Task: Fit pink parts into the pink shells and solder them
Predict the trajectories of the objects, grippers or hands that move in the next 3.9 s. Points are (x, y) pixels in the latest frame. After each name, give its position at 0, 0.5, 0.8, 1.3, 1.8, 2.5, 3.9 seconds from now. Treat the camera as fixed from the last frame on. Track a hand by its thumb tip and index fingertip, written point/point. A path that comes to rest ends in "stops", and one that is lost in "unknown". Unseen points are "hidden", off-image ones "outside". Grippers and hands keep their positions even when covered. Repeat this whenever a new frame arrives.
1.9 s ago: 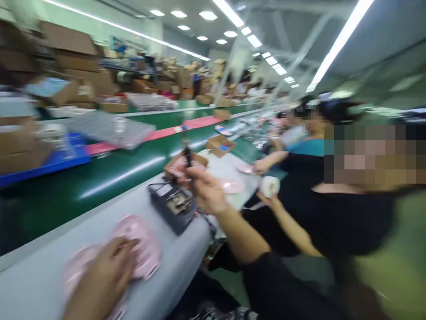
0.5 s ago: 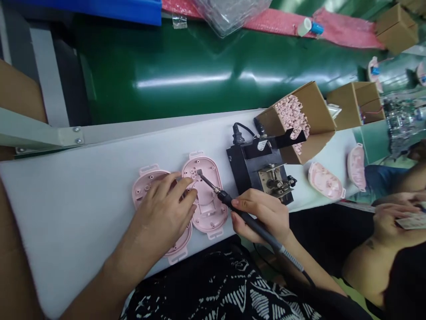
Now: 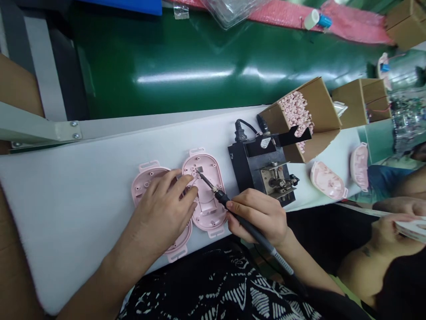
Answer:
black soldering iron: (241, 217) (240, 214) (237, 220) (194, 245) (187, 245) (186, 249) (323, 198)
pink plastic shell: (160, 209) (160, 209) (160, 209) (160, 209) (160, 209) (160, 209) (207, 195)
left hand: (192, 199)/(196, 190) (193, 201)/(196, 192) (192, 204)/(195, 196) (170, 249)/(169, 225) (171, 250)/(171, 226) (172, 251)/(171, 227) (218, 231)/(219, 201)
right hand: (230, 214)/(226, 208) (230, 212)/(226, 208) (231, 220)/(229, 216) (187, 242)/(183, 243) (181, 242)/(176, 242) (176, 244)/(173, 242) (332, 221)/(315, 223)

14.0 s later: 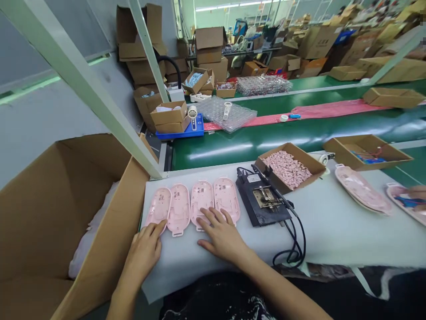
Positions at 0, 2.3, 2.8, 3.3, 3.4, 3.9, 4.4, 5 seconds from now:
pink plastic shell: (202, 204) (205, 213) stops
handful of small pink parts: hidden (290, 158) (240, 205) (220, 240) (221, 242) (216, 246) hidden hidden
left hand: (155, 236)/(165, 221) (206, 241)/(210, 231) (219, 214)/(231, 218) (220, 224)/(223, 223) (221, 225)/(223, 223) (219, 230)/(221, 222) (238, 203)/(239, 203) (210, 192)/(210, 195)
right hand: (199, 241)/(197, 220) (291, 160)/(286, 158) (244, 202)/(236, 200) (227, 237)/(213, 231) (227, 234)/(214, 230) (220, 244)/(214, 238) (208, 221)/(205, 216) (220, 188)/(216, 187)

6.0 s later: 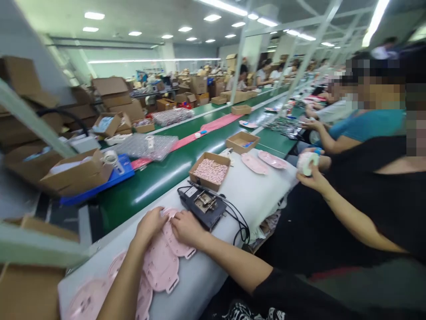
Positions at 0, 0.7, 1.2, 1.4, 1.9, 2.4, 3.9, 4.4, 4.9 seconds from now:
handful of small pink parts: hidden hidden (150, 255) (147, 272) hidden hidden hidden (125, 306) hidden
left hand: (165, 217)/(163, 211) (168, 213)/(165, 211) (136, 230)/(158, 226) (134, 244)/(157, 237) (135, 268)/(140, 266) (144, 268)/(146, 257) (147, 264)/(151, 260) (94, 289)/(123, 264) (93, 296)/(102, 283)
right hand: (170, 226)/(172, 225) (167, 224)/(170, 223) (154, 248)/(148, 245) (148, 266)/(143, 267) (151, 247)/(153, 249) (150, 244)/(144, 248) (151, 243)/(143, 241) (124, 299)/(116, 299) (110, 270)/(110, 274)

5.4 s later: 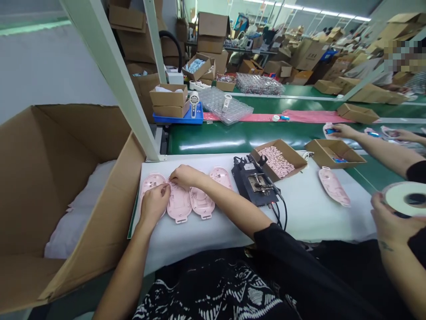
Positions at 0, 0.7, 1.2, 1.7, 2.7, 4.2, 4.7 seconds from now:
handful of small pink parts: hidden hidden (160, 195) (155, 203) hidden hidden hidden
left hand: (168, 187)/(169, 185) (171, 191)/(176, 187) (149, 177)/(160, 174) (144, 179)/(161, 177) (140, 198)/(144, 201) (153, 195)/(155, 192) unknown
right hand: (174, 179)/(170, 182) (176, 181)/(169, 174) (163, 187)/(158, 183) (158, 200)/(154, 199) (148, 184)/(141, 184) (146, 183)/(138, 177) (211, 218)/(204, 214)

